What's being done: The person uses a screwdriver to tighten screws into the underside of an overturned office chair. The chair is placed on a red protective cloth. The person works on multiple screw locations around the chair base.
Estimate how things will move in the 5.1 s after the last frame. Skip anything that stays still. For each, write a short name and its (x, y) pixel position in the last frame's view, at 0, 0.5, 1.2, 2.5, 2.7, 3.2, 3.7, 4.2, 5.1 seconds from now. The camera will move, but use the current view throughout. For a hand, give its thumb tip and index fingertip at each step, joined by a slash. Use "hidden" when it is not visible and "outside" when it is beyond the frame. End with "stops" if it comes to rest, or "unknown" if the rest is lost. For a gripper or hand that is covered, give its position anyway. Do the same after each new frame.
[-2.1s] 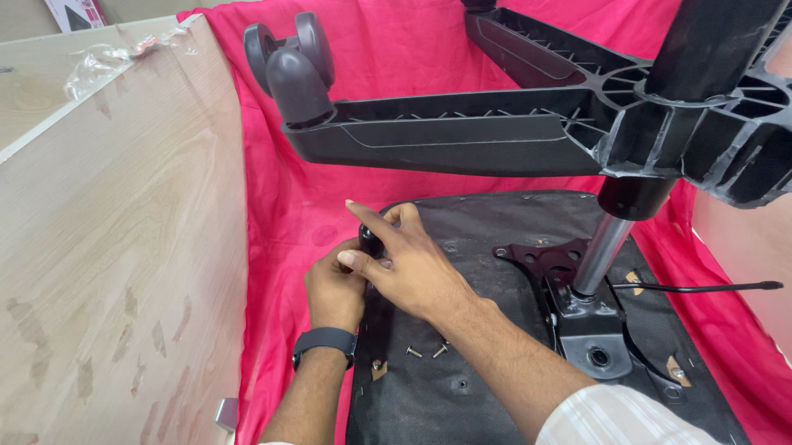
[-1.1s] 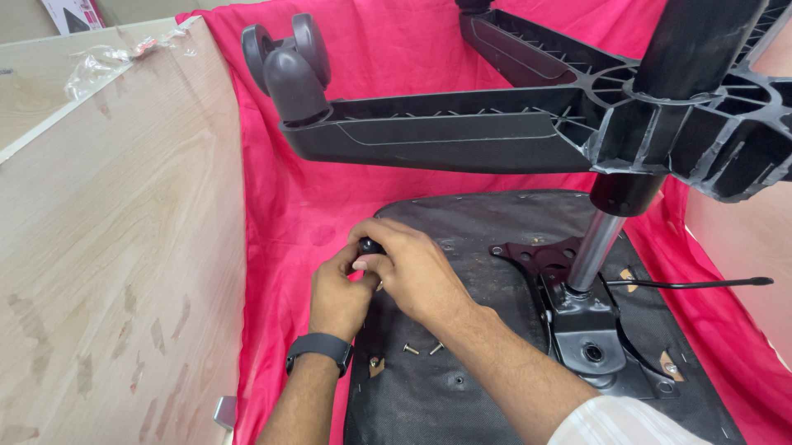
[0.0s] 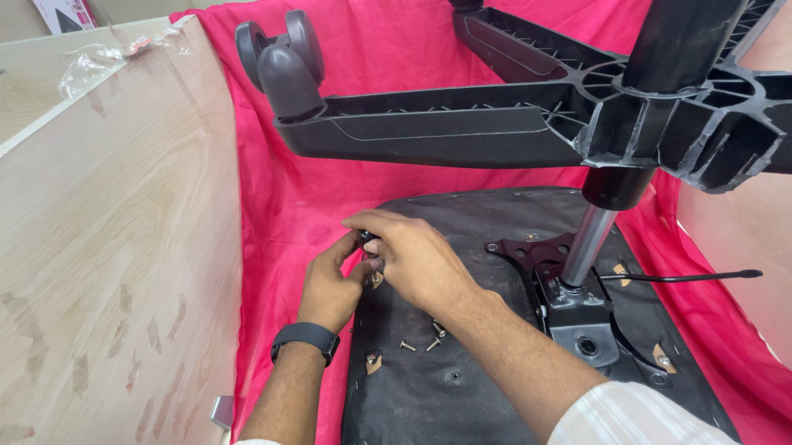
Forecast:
left hand: (375, 263)/(370, 234) (376, 265)/(366, 237) (365, 261)/(363, 221) (375, 259)/(364, 241) (373, 254)/(370, 231) (379, 258)/(358, 218) (362, 257)/(354, 241) (362, 258)/(357, 250) (380, 278)/(367, 247)
right hand: (370, 252)/(349, 223) (366, 250)/(357, 223) (349, 242)/(372, 235) (363, 237)/(350, 219) (361, 248)/(355, 237) (363, 237)/(356, 223) (345, 240)/(347, 225) (341, 245)/(340, 220) (358, 261)/(353, 233)

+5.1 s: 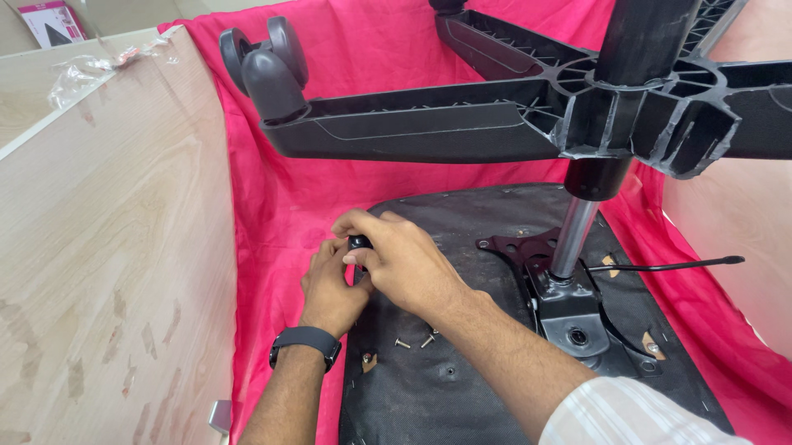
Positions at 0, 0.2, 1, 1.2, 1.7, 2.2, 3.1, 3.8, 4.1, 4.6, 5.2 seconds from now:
black-handled screwdriver: (358, 247) (357, 247) (355, 246) (352, 244) (355, 245) (355, 238) (366, 231) stops
left hand: (375, 275)/(361, 244) (361, 263)/(355, 255) (367, 268)/(348, 255) (368, 263)/(351, 226) (367, 266)/(352, 227) (365, 266)/(352, 231) (370, 261)/(364, 228) (363, 259)/(357, 237) (368, 260)/(357, 235) (368, 261)/(358, 238) (365, 253)/(350, 249)
right hand: (351, 258)/(345, 231) (344, 254)/(335, 243) (337, 259)/(341, 220) (343, 254)/(331, 217) (361, 261)/(335, 222) (352, 246)/(346, 219) (364, 238)/(358, 207) (344, 244)/(346, 223) (360, 241)/(354, 219) (347, 245)/(354, 234) (345, 248)/(358, 239)

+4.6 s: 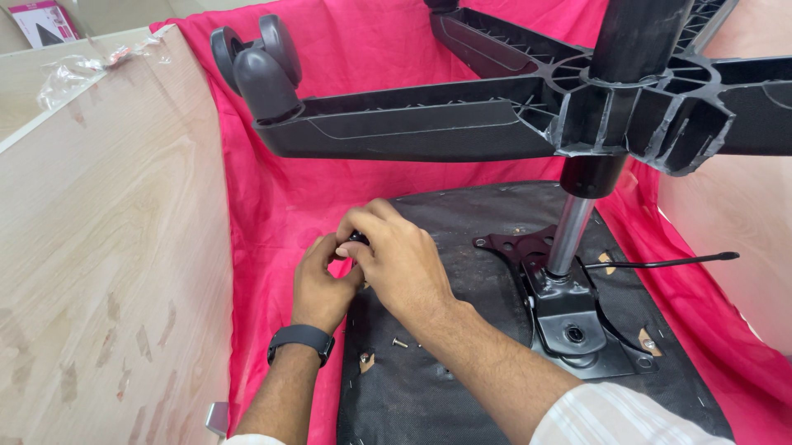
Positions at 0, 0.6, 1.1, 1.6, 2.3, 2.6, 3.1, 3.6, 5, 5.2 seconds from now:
left hand: (363, 264)/(352, 240) (360, 256)/(344, 252) (366, 263)/(357, 240) (362, 260)/(347, 245) (362, 262)/(351, 249) (362, 255)/(353, 236) (366, 255)/(361, 235) (368, 254)/(359, 224) (371, 251)/(360, 239) (377, 250)/(371, 239)
right hand: (340, 248)/(347, 237) (338, 251)/(351, 242) (361, 243)/(342, 210) (346, 240)/(358, 215) (349, 248)/(348, 208) (344, 237)/(342, 214) (355, 228)/(344, 210) (357, 240)/(344, 233) (360, 240)/(347, 226) (366, 232)/(346, 204)

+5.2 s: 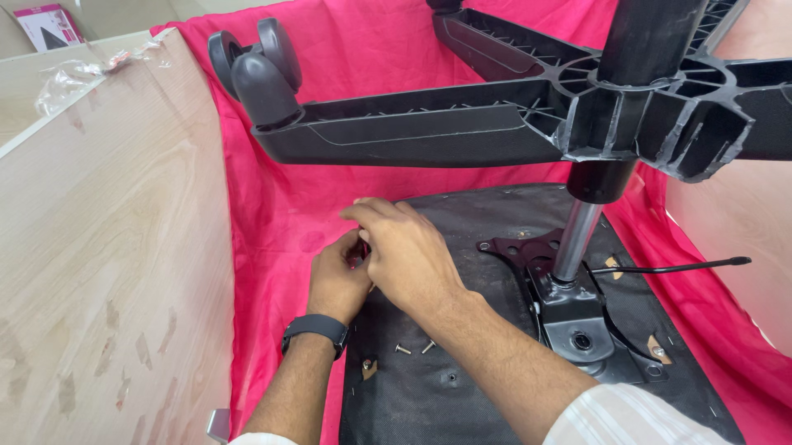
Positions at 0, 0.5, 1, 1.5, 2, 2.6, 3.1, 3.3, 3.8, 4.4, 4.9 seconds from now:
black-handled screwdriver: (361, 247) (372, 232) (375, 222) (360, 227) (361, 236) (359, 248) (366, 230) (366, 231) (366, 231) (369, 238) (357, 239)
left hand: (378, 255)/(372, 245) (382, 249)/(374, 220) (378, 254)/(374, 234) (366, 252)/(367, 225) (369, 256)/(364, 234) (371, 258)/(357, 234) (375, 259)/(364, 236) (367, 256)/(367, 250) (371, 258)/(366, 243) (373, 265)/(373, 250) (363, 261)/(357, 255)
right hand: (367, 238)/(347, 210) (369, 233)/(363, 206) (370, 224)/(375, 202) (339, 264)/(343, 250) (336, 241)/(344, 221) (345, 233)/(336, 213) (356, 234)/(356, 190) (345, 231)/(354, 200) (358, 243)/(358, 203) (353, 254)/(366, 224) (344, 257)/(359, 233)

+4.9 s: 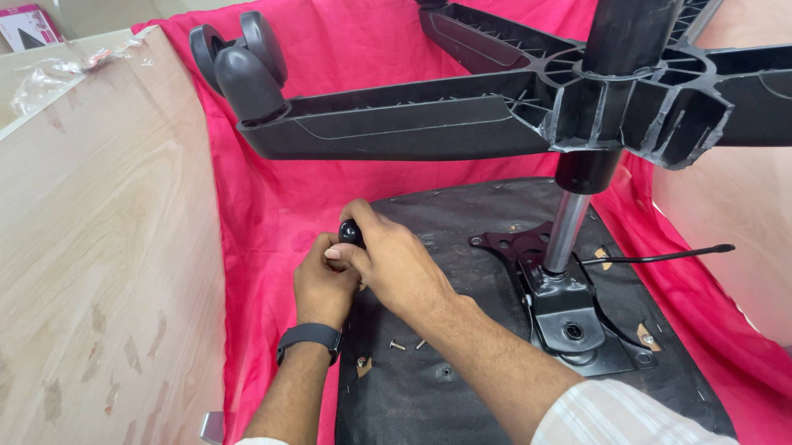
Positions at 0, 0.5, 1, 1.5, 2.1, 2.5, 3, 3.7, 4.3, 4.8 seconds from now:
left hand: (357, 258)/(351, 253) (357, 254)/(348, 236) (353, 262)/(347, 246) (356, 259)/(348, 242) (352, 268)/(343, 253) (357, 260)/(353, 244) (361, 255)/(349, 224) (352, 257)/(344, 235) (352, 255)/(339, 234) (350, 262)/(344, 245)
right hand: (337, 254)/(352, 230) (331, 233)/(333, 202) (332, 235)/(334, 204) (329, 245)/(325, 214) (319, 254)/(331, 218) (340, 229)/(339, 198) (355, 228)/(349, 208) (326, 236)/(323, 220) (317, 242)/(325, 229) (322, 239)/(330, 212)

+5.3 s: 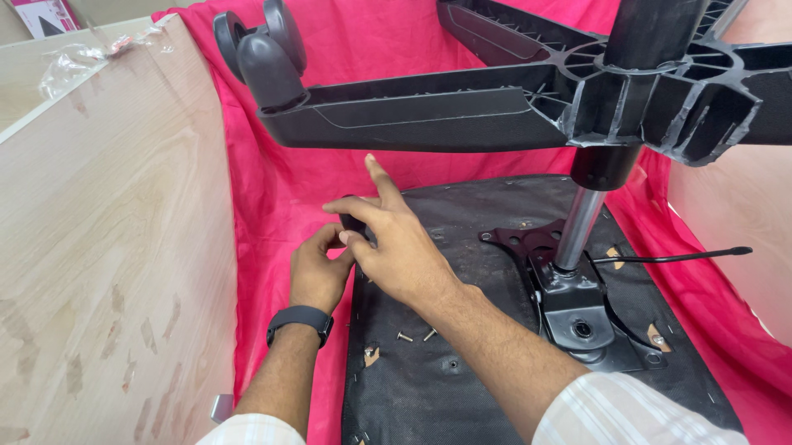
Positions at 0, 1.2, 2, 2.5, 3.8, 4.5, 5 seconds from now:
left hand: (357, 243)/(353, 234) (364, 243)/(356, 229) (370, 249)/(361, 223) (372, 247)/(354, 241) (376, 248)/(365, 228) (370, 248)/(354, 219) (368, 248)/(352, 226)
right hand: (346, 235)/(330, 206) (344, 226)/(333, 203) (363, 220)/(351, 191) (351, 230)/(346, 208) (362, 218)/(351, 189) (361, 231)/(364, 189) (350, 219)/(335, 196)

